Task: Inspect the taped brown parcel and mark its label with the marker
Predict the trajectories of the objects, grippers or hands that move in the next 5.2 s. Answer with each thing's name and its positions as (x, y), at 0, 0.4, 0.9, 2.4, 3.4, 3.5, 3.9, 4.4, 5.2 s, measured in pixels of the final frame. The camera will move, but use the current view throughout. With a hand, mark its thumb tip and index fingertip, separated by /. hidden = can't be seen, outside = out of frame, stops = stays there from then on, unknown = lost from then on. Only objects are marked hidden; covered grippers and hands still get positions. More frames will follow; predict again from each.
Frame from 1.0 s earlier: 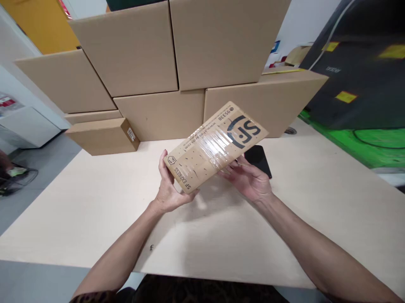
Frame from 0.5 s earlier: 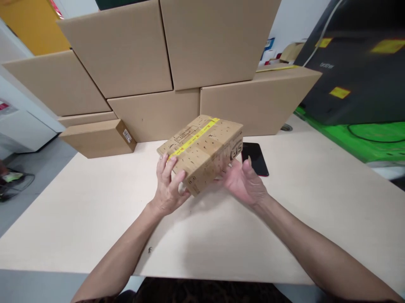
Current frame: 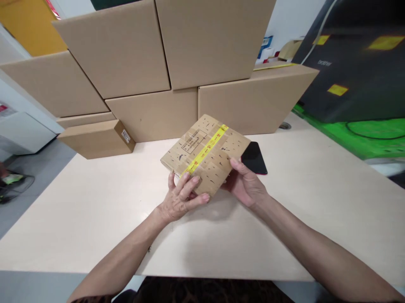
brown parcel with yellow tape: (206, 157) (208, 160) (208, 162) (215, 164) (206, 174) (202, 170) (195, 168) (194, 158) (207, 163)
left hand: (195, 189)/(213, 197) (201, 199)/(186, 176) (181, 177)/(179, 155) (180, 204)/(175, 151) unknown
right hand: (229, 157)/(224, 158) (229, 159)/(224, 158) (233, 158)/(226, 157) (228, 197)/(226, 172) (212, 191)/(236, 162) (216, 189)/(229, 176) (217, 184)/(217, 190) (224, 170)/(217, 149) (223, 175)/(214, 156)

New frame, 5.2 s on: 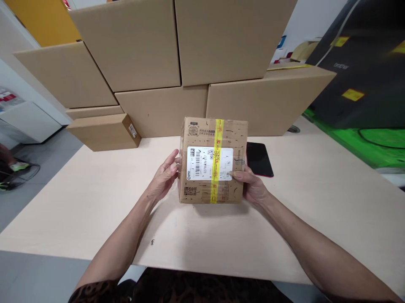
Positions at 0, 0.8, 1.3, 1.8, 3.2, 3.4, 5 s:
brown parcel with yellow tape: (213, 161) (213, 180) (233, 180) (240, 165) (203, 154) (210, 150) (201, 154)
left hand: (176, 165)/(182, 149) (170, 149)/(178, 159) (183, 158)/(181, 171) (189, 163)/(177, 155) (169, 151)/(189, 153) (188, 170)/(190, 152) (160, 150)/(170, 145)
right hand: (230, 174)/(221, 155) (241, 151)/(221, 165) unknown

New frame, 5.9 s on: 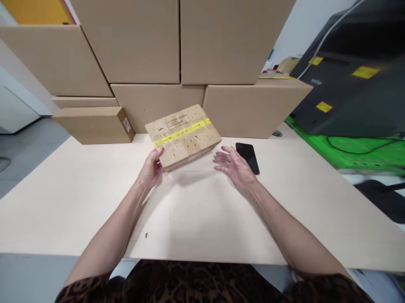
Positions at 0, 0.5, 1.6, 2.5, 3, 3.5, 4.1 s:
brown parcel with yellow tape: (184, 136) (198, 149) (186, 144) (188, 150) stops
black marker pen: hidden hidden (233, 168) (251, 154) (258, 160) (250, 164) (225, 183)
left hand: (162, 148)/(165, 147) (170, 154)/(176, 146) (158, 145)/(163, 146) (166, 148)/(168, 148) stops
right hand: (229, 149)/(222, 149) (225, 159)/(219, 152) (238, 166)/(228, 165) (239, 152)/(243, 152) (231, 151)/(234, 159) (235, 161)/(233, 164) (238, 161)/(247, 152)

